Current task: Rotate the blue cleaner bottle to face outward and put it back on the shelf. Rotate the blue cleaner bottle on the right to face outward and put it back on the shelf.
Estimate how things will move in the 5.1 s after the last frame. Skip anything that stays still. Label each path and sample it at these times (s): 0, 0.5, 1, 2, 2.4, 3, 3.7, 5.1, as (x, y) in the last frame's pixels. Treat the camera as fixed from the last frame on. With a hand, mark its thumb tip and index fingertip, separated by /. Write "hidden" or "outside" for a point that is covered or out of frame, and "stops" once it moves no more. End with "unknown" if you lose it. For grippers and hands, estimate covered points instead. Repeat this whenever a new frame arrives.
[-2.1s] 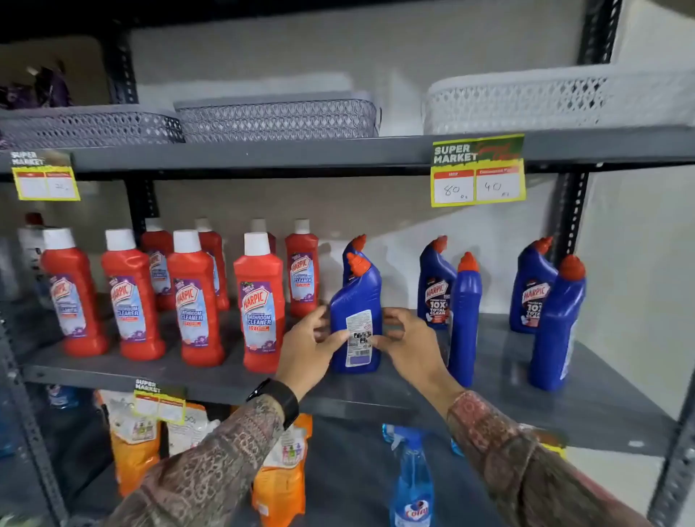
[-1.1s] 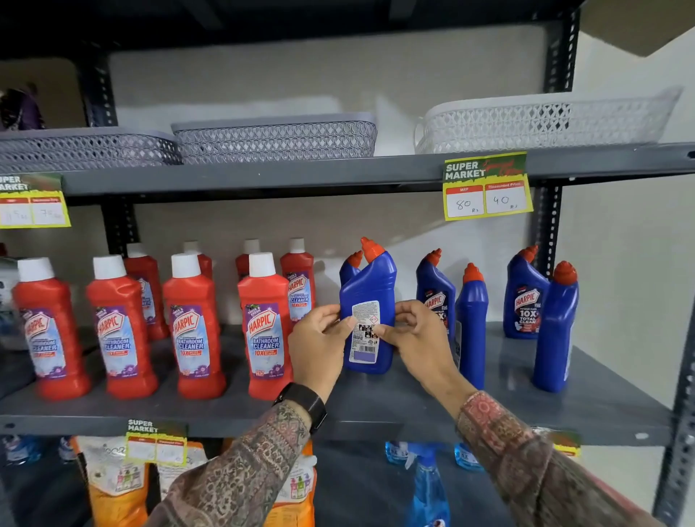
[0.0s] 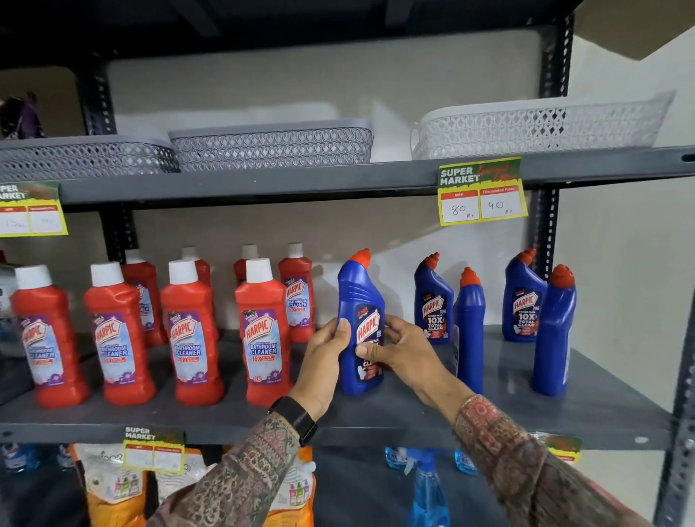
blue Harpic cleaner bottle: (361, 326) (359, 327) (359, 325) (353, 342) stops
blue Harpic cleaner bottle: (468, 332) (468, 332) (468, 332) (468, 332) (468, 332) (468, 328) (478, 313) (461, 338)
left hand: (347, 323)/(362, 322) (348, 329)/(347, 308) (352, 335)/(347, 308) (327, 359)/(318, 333) (432, 358)/(439, 346) (490, 332)/(468, 321) (477, 318)/(470, 292) (449, 359)/(446, 339)
right hand: (357, 353)/(365, 320) (372, 349)/(379, 321) (374, 347)/(377, 319) (384, 369)/(393, 342) (527, 353)/(516, 332) (487, 357)/(467, 334) (486, 336)/(492, 312) (524, 372)/(526, 347)

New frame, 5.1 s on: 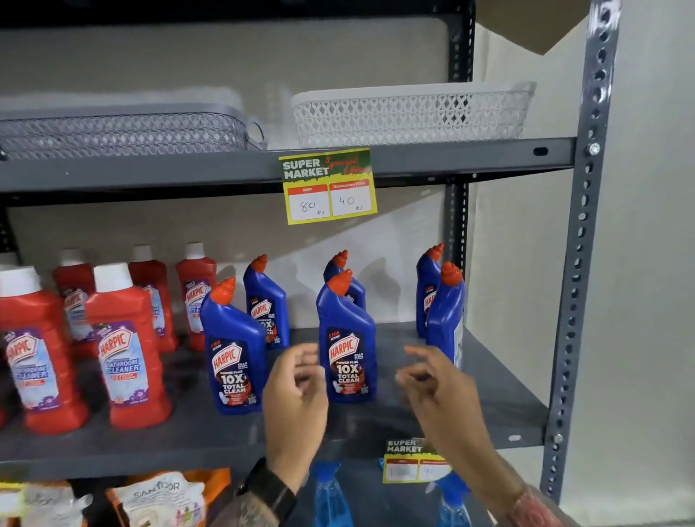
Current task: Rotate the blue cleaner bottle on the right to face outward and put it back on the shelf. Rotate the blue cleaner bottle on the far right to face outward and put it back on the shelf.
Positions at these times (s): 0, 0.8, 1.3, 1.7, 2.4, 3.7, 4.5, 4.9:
blue Harpic cleaner bottle: (445, 323) (445, 324) (449, 313) (450, 314) (446, 320) (461, 343) stops
left hand: (322, 368)/(319, 347) (454, 345)/(436, 329) (438, 328)/(434, 309) (461, 331)/(437, 306) (446, 334)/(450, 317) (451, 362)/(439, 326) (456, 393)/(444, 355) (459, 388)/(446, 354)
right hand: (399, 377)/(403, 351) (466, 326)/(458, 311) (462, 327)/(465, 316) (470, 325)/(460, 317) (457, 335)/(451, 313) (485, 368)/(486, 339) (479, 391)/(487, 348) (477, 389)/(486, 345)

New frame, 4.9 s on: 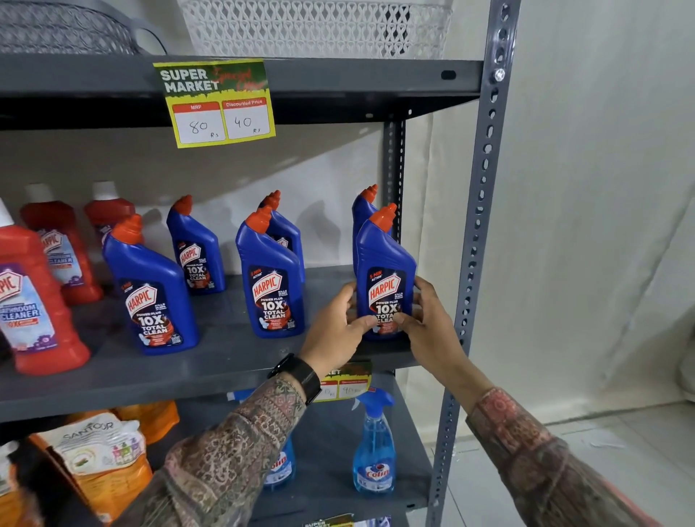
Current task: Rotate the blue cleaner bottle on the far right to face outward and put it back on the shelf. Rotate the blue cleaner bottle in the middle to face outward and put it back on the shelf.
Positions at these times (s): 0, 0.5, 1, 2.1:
blue Harpic cleaner bottle: (270, 279) (270, 279) (269, 278) (262, 291)
left hand: (375, 316)/(367, 287) (331, 313)/(329, 291) (261, 311)/(259, 287) (210, 332)/(213, 309)
right hand: (394, 317)/(405, 278) (398, 334)/(411, 315) (278, 321)/(291, 291) (291, 336)/(297, 323)

